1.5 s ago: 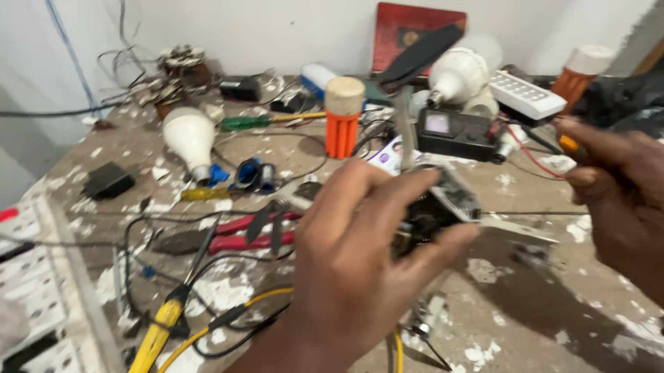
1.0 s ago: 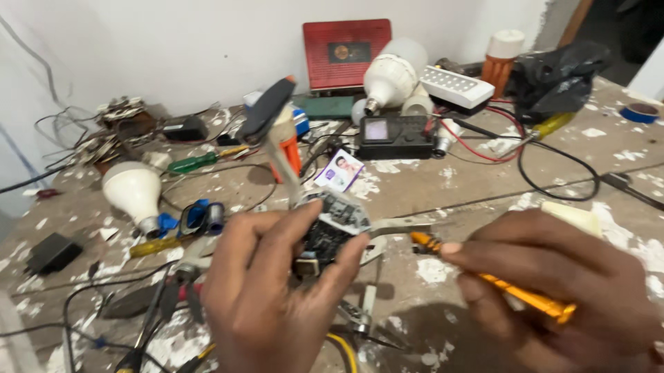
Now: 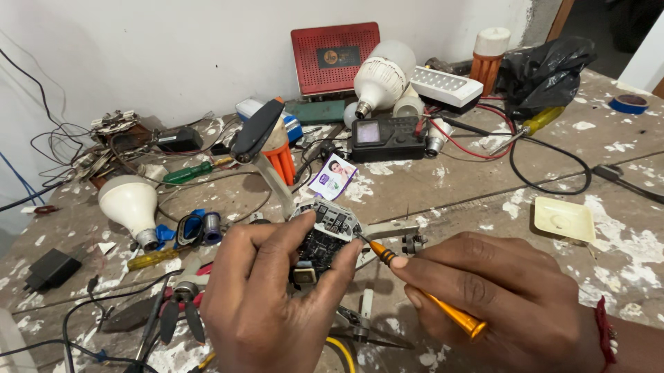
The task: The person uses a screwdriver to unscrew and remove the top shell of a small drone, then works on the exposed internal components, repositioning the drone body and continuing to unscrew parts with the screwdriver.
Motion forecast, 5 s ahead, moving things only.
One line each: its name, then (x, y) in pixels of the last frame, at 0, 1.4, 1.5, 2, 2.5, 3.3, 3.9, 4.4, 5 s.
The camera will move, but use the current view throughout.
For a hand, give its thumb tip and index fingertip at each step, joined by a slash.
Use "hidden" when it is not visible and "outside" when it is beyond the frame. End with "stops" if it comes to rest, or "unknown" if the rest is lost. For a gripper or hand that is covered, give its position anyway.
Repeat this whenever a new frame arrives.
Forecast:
small grey drone: (322, 246) (369, 269) (369, 269) (365, 271) (357, 266) (343, 267) (328, 267) (324, 262) (270, 211)
orange precision screwdriver: (425, 289) (479, 214) (461, 228) (450, 210) (419, 232) (536, 179) (610, 188) (591, 203) (455, 217)
left hand: (347, 248)/(303, 214) (388, 289)/(365, 240) (386, 289)/(368, 239) (384, 291)/(366, 241) (379, 285)/(354, 236) (362, 283)/(344, 237) (330, 286)/(316, 238) (328, 283)/(314, 234) (271, 202)/(244, 176)
right hand: (416, 299)/(401, 258) (471, 233)/(447, 227) (445, 251)/(432, 237) (432, 220)/(424, 227) (406, 252)/(402, 234) (525, 201)/(539, 207) (584, 200)/(576, 192) (566, 211)/(577, 205) (442, 238)/(444, 218)

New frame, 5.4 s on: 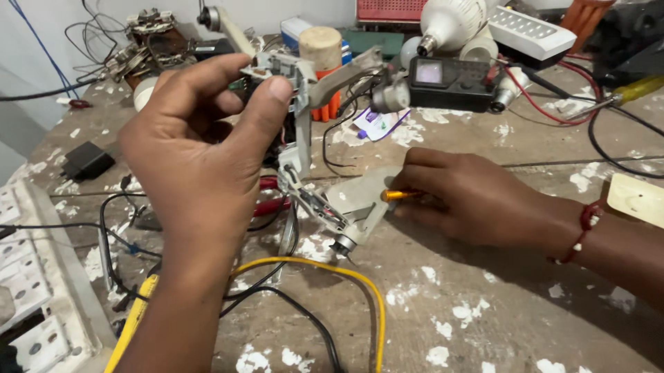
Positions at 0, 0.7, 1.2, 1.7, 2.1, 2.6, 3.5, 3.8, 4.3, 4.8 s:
small grey drone: (280, 109) (257, 109) (207, 97) (191, 93) (186, 96) (241, 118) (408, 208) (404, 211) (408, 226) (407, 236)
orange precision screwdriver: (405, 195) (444, 169) (522, 155) (430, 156) (388, 160) (464, 121) (490, 199) (488, 196) (478, 207) (479, 219)
grey drone top shell: (363, 195) (399, 179) (488, 155) (490, 157) (491, 158) stops
left hand: (278, 85)/(248, 60) (263, 80)/(227, 54) (192, 55)/(162, 40) (180, 55)/(148, 44) (176, 67)/(143, 53) (250, 102)/(215, 65) (428, 230)/(414, 168) (410, 211)/(410, 171) (399, 201)/(417, 170) (369, 185)/(379, 166)
right hand: (403, 216)/(395, 190) (441, 189)/(411, 148) (507, 194)/(500, 121) (422, 174)/(398, 133) (399, 165)/(364, 139) (456, 139)/(462, 135) (464, 220)/(455, 200) (453, 220)/(456, 213) (449, 236)/(454, 224) (451, 251)/(468, 236)

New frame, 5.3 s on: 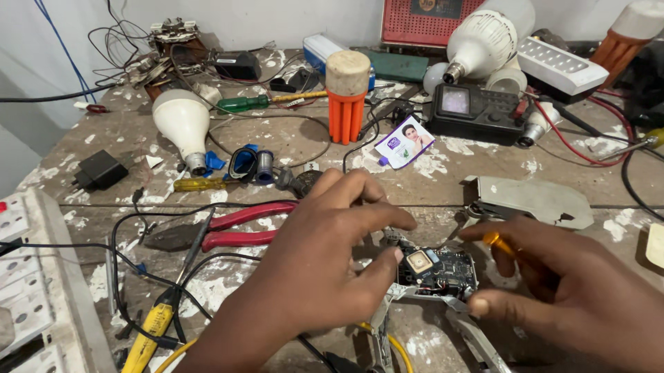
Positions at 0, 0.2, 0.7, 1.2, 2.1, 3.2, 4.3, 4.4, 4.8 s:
small grey drone: (431, 274) (434, 275) (440, 278) (466, 276) (467, 269) (478, 258) (467, 272) (465, 272) (471, 268)
orange precision screwdriver: (505, 249) (497, 262) (496, 264) (549, 267) (560, 257) (567, 238) (540, 245) (537, 243) (537, 235)
left hand: (390, 263)/(404, 231) (399, 269)/(419, 241) (410, 276)/(420, 258) (412, 257)/(411, 213) (420, 267)/(427, 238) (417, 275)/(444, 257) (414, 296)/(439, 265) (414, 294)/(437, 266) (404, 283)/(429, 261)
right hand: (479, 301)/(477, 244) (465, 305)/(461, 249) (482, 305)/(471, 258) (515, 302)/(516, 243) (513, 289)/(520, 236) (519, 273)/(528, 222) (519, 276)/(504, 227) (516, 276)/(501, 225) (516, 267)/(505, 225)

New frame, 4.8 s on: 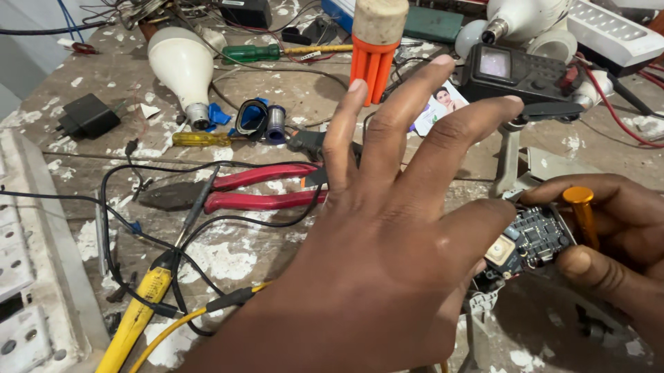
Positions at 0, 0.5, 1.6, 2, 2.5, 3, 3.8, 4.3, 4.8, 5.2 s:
small grey drone: (516, 247) (518, 247) (533, 245) (552, 249) (568, 280) (552, 278) (549, 276) (547, 274) (533, 277) (545, 283)
orange precision screwdriver: (584, 216) (591, 213) (604, 204) (606, 190) (591, 211) (559, 216) (555, 216) (571, 216) (572, 223) (571, 228)
left hand: (455, 258)/(490, 234) (434, 253)/(487, 227) (473, 245)/(556, 157) (495, 268)/(513, 206) (477, 316)/(468, 291) (483, 313)/(475, 290) (477, 306)/(471, 283) (458, 304)/(455, 275) (453, 266)/(452, 256) (446, 271)/(449, 259)
right hand: (557, 249)/(543, 203) (567, 246)/(545, 197) (585, 238)/(551, 194) (598, 229)/(547, 196) (581, 247)/(534, 216) (552, 250)/(518, 218) (550, 249)/(514, 220) (559, 256)/(525, 218) (567, 258)/(526, 222) (572, 267)/(522, 234)

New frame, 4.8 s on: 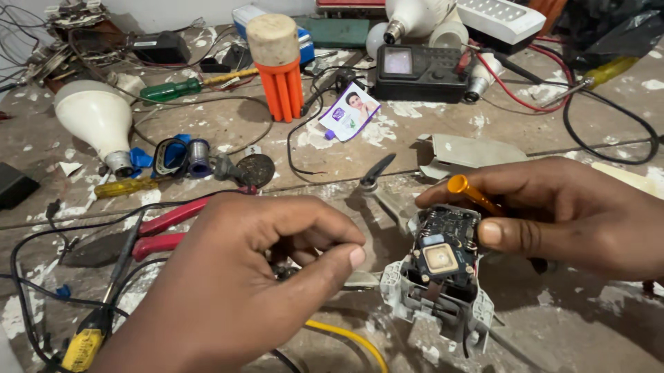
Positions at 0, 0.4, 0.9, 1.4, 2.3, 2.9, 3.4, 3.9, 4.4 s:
small grey drone: (443, 256) (448, 261) (447, 258) (433, 252) (420, 264) (421, 267) (430, 268) stops
orange precision screwdriver: (477, 198) (475, 202) (476, 200) (460, 202) (466, 204) (538, 364) (571, 309) (553, 327) (510, 220)
left hand: (354, 266)/(356, 256) (354, 270)/(360, 258) (354, 271)/(360, 259) (365, 278)/(356, 252) (365, 306)/(359, 271) (362, 311)/(361, 282) (375, 320)/(373, 290) (374, 278)/(367, 257) (352, 245)/(362, 217)
right hand: (476, 231)/(444, 204) (478, 239)/(441, 215) (469, 234)/(429, 214) (460, 239)/(418, 207) (463, 244)/(440, 201) outside/(516, 344) (527, 332)/(536, 302) (540, 359)/(517, 287) (495, 244)/(478, 215)

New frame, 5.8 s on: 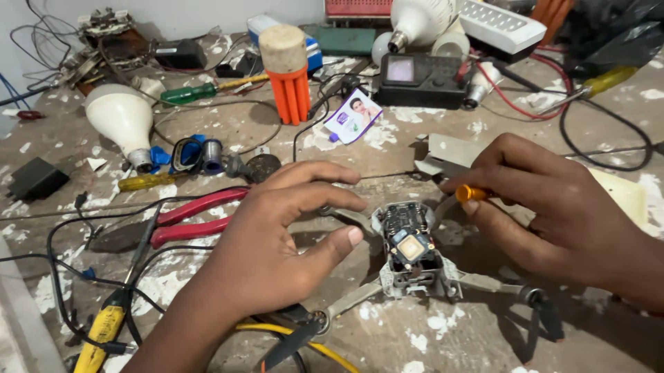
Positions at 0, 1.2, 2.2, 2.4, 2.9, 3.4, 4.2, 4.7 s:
small grey drone: (409, 246) (383, 239) (402, 240) stops
orange precision screwdriver: (475, 194) (519, 202) (503, 209) (501, 212) (501, 209) (495, 204) (506, 211) (535, 187)
left hand: (356, 240)/(361, 210) (371, 239)/(371, 219) (380, 264)/(383, 249) (381, 265)/(384, 249) (382, 265)/(383, 250) (382, 263)/(382, 249) (379, 245)/(380, 245) (381, 249)/(380, 243)
right hand: (477, 211)/(455, 187) (548, 186)/(516, 186) (501, 217)/(480, 217) (497, 219)/(480, 212) (495, 218)/(479, 212) (498, 213)/(475, 210) (502, 220)/(481, 213) (546, 177)/(513, 201)

